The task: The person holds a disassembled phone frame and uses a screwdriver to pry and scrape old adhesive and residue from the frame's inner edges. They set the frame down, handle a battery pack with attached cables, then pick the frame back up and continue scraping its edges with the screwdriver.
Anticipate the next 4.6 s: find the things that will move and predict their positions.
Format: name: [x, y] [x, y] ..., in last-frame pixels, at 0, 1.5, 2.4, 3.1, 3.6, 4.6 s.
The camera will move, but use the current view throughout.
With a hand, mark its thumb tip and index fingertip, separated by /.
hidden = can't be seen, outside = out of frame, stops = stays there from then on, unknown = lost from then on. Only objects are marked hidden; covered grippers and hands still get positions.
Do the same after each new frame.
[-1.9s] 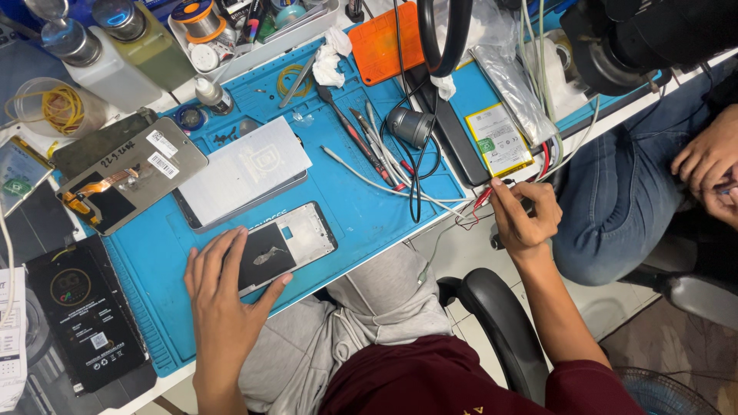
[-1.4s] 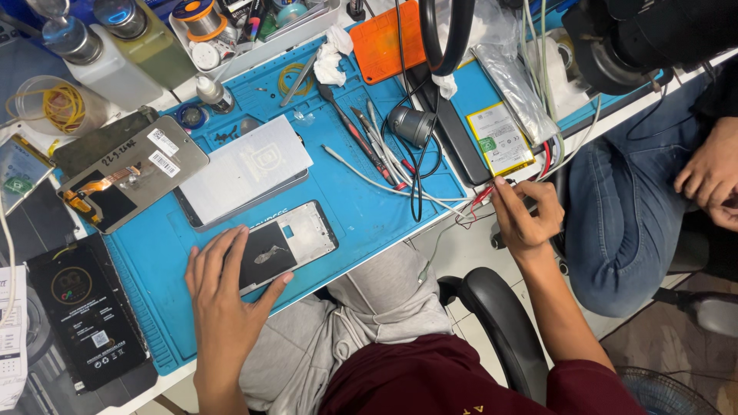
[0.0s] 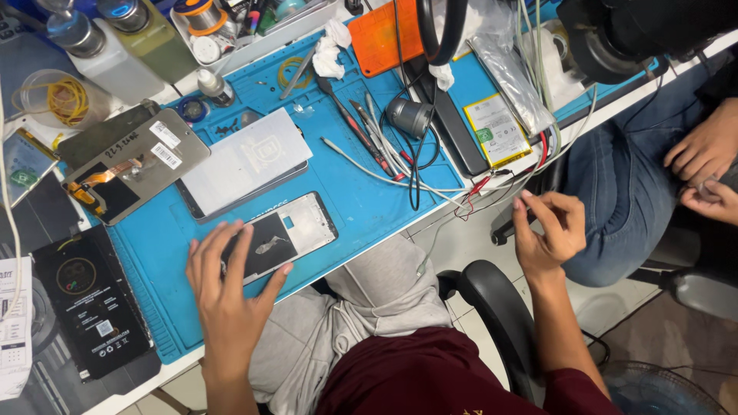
red alligator clip lead: [479, 186] [453, 202] stops
black alligator clip lead: [503, 172] [478, 186] stops
left hand: [289, 267]/[249, 232] [457, 209]/[448, 203] [456, 207]/[449, 212] stops
right hand: [514, 196]/[527, 193] [462, 197]/[466, 183] [469, 197]/[466, 185] stops

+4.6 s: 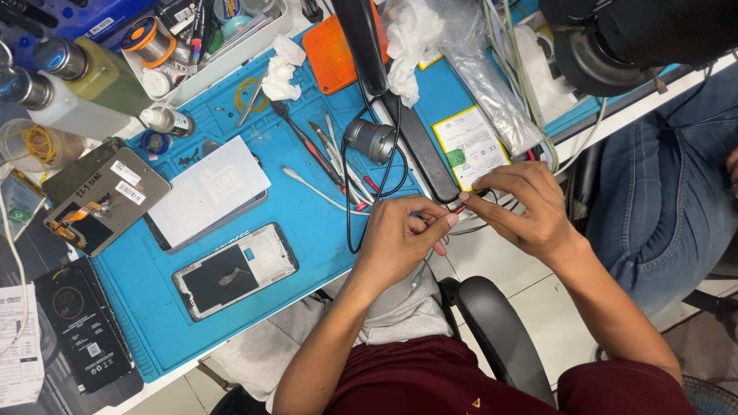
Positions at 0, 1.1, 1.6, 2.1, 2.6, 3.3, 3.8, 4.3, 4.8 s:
left hand: [454, 218]/[451, 222] [460, 215]/[448, 207] [459, 212]/[452, 209] [457, 214]/[453, 211] [458, 214]/[454, 213] [459, 214]/[451, 211] [458, 222]/[443, 197] [398, 316]/[396, 297] [280, 283]/[209, 220]
right hand: [469, 206]/[464, 196] [480, 202]/[492, 190] [478, 201]/[490, 196] [481, 202]/[485, 195] [481, 201]/[486, 195] [487, 199]/[489, 190] [485, 203]/[503, 192] [521, 216]/[553, 211] [372, 279]/[365, 265]

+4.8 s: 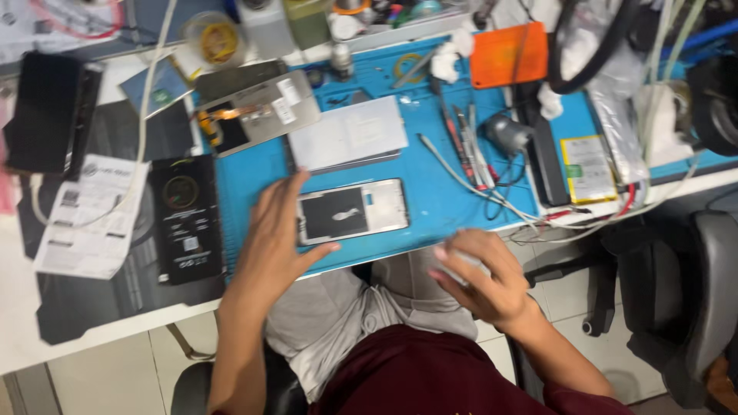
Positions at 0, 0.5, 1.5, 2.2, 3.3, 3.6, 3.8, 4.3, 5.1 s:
disassembled phone frame: [352, 211] [354, 212] [294, 201] [317, 203] [351, 214] [352, 213] [352, 215] [351, 212] [343, 189]
left hand: [335, 249]/[300, 168] [345, 251]/[317, 176] [247, 223]/[295, 158] [274, 190]/[329, 151] [388, 242]/[321, 175] [377, 245]/[318, 176] [378, 247]/[322, 181] [379, 248]/[323, 181] [376, 203]/[305, 148]
right hand: [431, 268]/[442, 249] [399, 249]/[410, 169] [366, 271]/[394, 191] outside unknown

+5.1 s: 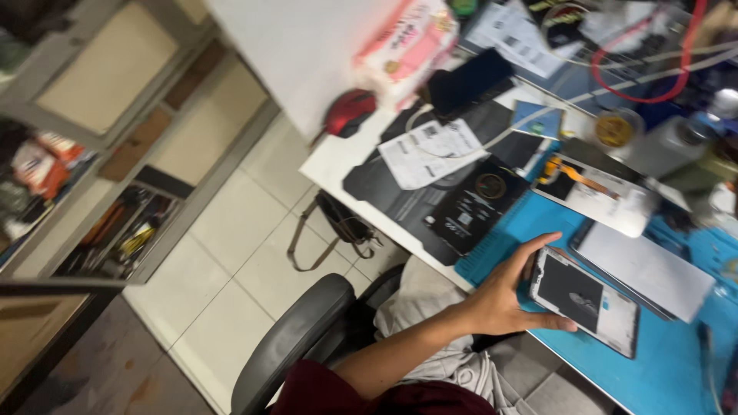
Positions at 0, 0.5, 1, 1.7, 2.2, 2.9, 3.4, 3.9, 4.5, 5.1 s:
disassembled phone frame: [583, 301] [532, 227] [535, 254] [551, 292] [534, 286] [524, 284] [522, 274] [531, 299] [520, 285] [521, 287]
left hand: [570, 332]/[551, 238] [499, 226]/[473, 178] [486, 221]/[547, 214] [495, 254]/[589, 251] [464, 256]/[557, 244] [454, 260]/[548, 247] [463, 246]/[536, 229] [475, 246]/[563, 253] [455, 247]/[553, 250] [455, 246]/[552, 254]

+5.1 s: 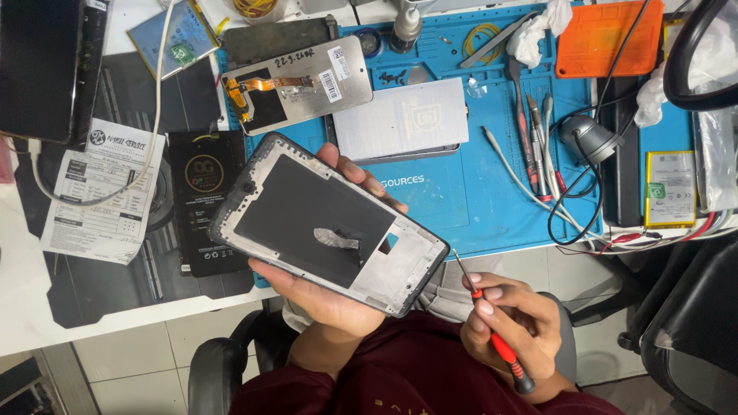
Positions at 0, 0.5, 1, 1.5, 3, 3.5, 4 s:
disassembled phone frame: [330, 226] [334, 224] [329, 217] [335, 220] [395, 223] [399, 235] [400, 233]
red and black screwdriver: [492, 329] [491, 322] [479, 304] [492, 294] [506, 217] [508, 221] [519, 220]
left hand: [237, 258]/[331, 164] [243, 259]/[334, 160] [249, 234]/[332, 158] [257, 236]/[320, 164] [356, 271]/[335, 197] [359, 281]/[340, 210] [360, 280]/[340, 209]
right hand: [480, 299]/[481, 298] [477, 298]/[477, 290] [460, 278]/[459, 273] [473, 265]/[470, 258] [499, 223]/[474, 197] [506, 230]/[476, 202] [509, 224]/[477, 197]

